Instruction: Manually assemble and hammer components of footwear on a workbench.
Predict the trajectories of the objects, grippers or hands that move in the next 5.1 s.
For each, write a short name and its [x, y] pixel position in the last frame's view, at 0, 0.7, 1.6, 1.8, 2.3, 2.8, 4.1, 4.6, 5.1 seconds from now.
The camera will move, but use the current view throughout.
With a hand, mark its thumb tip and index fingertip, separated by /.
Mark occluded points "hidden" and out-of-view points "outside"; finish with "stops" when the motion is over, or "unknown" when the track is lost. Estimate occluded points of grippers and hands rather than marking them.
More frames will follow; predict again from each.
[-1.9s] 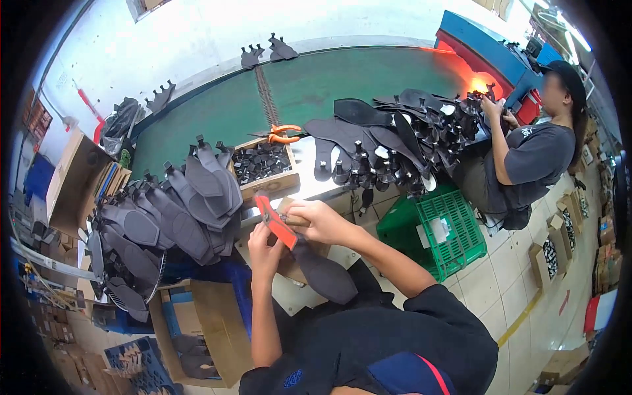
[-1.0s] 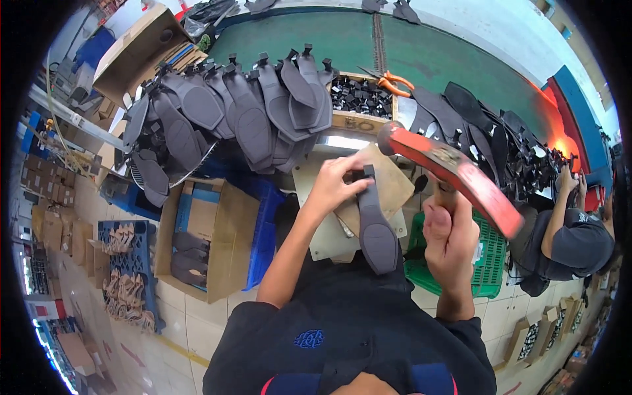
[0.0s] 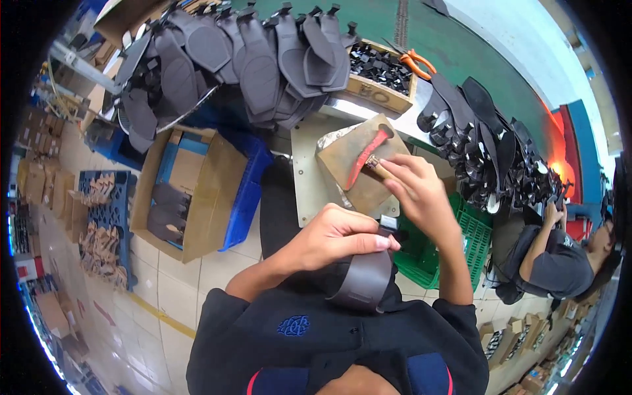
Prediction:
red-headed hammer with wooden handle: [377, 166] [389, 178] [389, 178] [389, 178] [389, 178] hidden [413, 196] [456, 224] [452, 202]
dark gray heeled shoe sole: [365, 276] [349, 326] [467, 252] [487, 247] hidden hidden hidden hidden hidden
small black heel tip: [388, 223] [402, 300] hidden hidden hidden hidden hidden hidden hidden
left hand: [385, 244]/[391, 242] [382, 321]/[385, 320] [448, 218]/[449, 161] [434, 209]/[436, 165] [389, 181]/[392, 156] [377, 133]/[389, 116] [377, 144]/[368, 107] [367, 73]/[374, 70] [401, 78]/[395, 77]
right hand: [390, 193]/[387, 169] [393, 318]/[393, 288] [472, 257]/[477, 248] [490, 249]/[492, 249] [497, 174]/[510, 182] [517, 167]/[518, 169] [411, 215]/[416, 215] [441, 220]/[439, 240] [434, 205]/[428, 207]

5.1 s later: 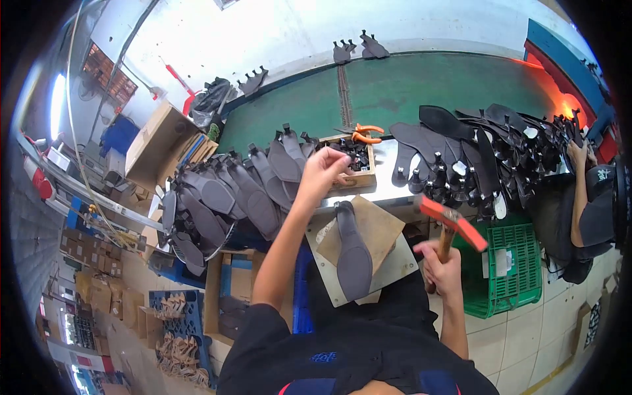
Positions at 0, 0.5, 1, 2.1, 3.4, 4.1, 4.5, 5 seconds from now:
red-headed hammer with wooden handle: [446, 235] [429, 225] [409, 229] [356, 208] [395, 207] [363, 236] [374, 238] [374, 238]
dark gray heeled shoe sole: [353, 253] [353, 253] [353, 253] [369, 268] [367, 268] [365, 323] [363, 344] [322, 272]
small black heel tip: [351, 160] [375, 246] [363, 259] hidden [351, 220] [365, 275] [373, 302] hidden
left hand: [347, 162]/[345, 162] [367, 257]/[365, 243] [359, 268]/[345, 241] [353, 227]/[348, 215] [362, 235]/[320, 199] [365, 293]/[372, 290] [367, 317]/[381, 315] [319, 260]/[325, 252]
right hand: [423, 248]/[420, 253] [379, 258]/[373, 245] [369, 266]/[366, 252] [359, 219]/[352, 208] [388, 238]/[386, 217] [381, 249]/[370, 234] [372, 312]/[365, 294] [430, 211]/[431, 216]

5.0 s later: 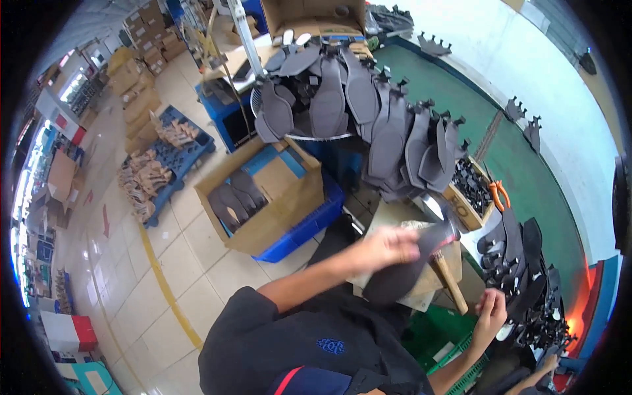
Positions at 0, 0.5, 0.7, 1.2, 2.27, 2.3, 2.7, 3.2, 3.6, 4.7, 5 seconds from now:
red-headed hammer with wooden handle: [446, 276] [446, 276] [446, 276] [446, 276] [458, 380] [458, 379] [465, 336] [513, 311] [505, 313] [502, 283] [481, 238]
dark gray heeled shoe sole: [410, 262] [293, 85] [298, 72] [320, 75] stops
dark gray heeled shoe sole: [512, 237] [512, 237] [512, 237] [534, 222] [442, 266] [442, 266] [442, 266] [442, 266] [442, 266] [438, 265] [424, 264]
small black heel tip: hidden hidden hidden hidden hidden hidden hidden [485, 268] [473, 288] [474, 264] [462, 229]
left hand: [417, 251]/[420, 246] [301, 57]/[291, 48] [321, 60]/[310, 47] [412, 154]/[422, 112] [458, 205]/[461, 194] [461, 201]/[465, 191] [464, 188]/[468, 179] [480, 269]/[487, 244] [460, 290]/[471, 271] [455, 262]/[465, 224] [450, 233]/[454, 217]
right hand: [491, 293]/[485, 295] [480, 326]/[473, 324] [502, 312]/[503, 309] [536, 214]/[531, 216] [453, 356]/[449, 358] [454, 356]/[449, 357] [453, 325]/[447, 328] [488, 292]/[488, 282] [466, 298]/[478, 284] [470, 274]/[477, 266] [463, 241]/[467, 233]

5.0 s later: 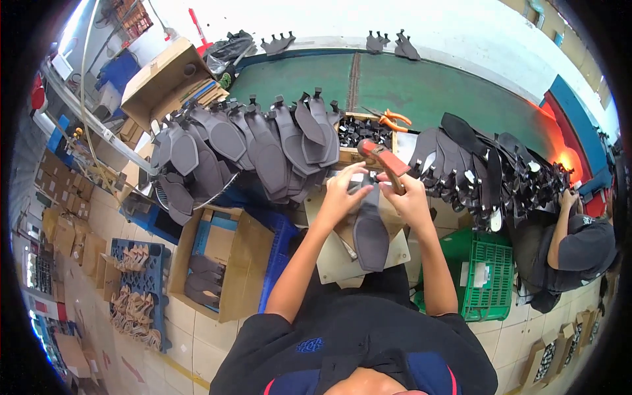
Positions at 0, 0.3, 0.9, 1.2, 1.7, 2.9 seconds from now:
red-headed hammer with wooden handle: [392, 172] [390, 177] [375, 193] [375, 191] [400, 195] [380, 207]
dark gray heeled shoe sole: [370, 227] [374, 239] [380, 248] [380, 248] [380, 246] [393, 298]
small black heel tip: [374, 177] [372, 182] hidden hidden hidden [396, 250]
left hand: [370, 187]/[365, 171] [373, 194]/[369, 182] [368, 206]/[365, 190] [371, 204]/[368, 190] [372, 204]/[373, 190] [396, 269]/[394, 263]
right hand: [383, 185]/[382, 176] [383, 186]/[381, 176] [384, 203]/[376, 189] [386, 204]/[379, 190] [403, 214]/[407, 193] [394, 218]/[384, 197]

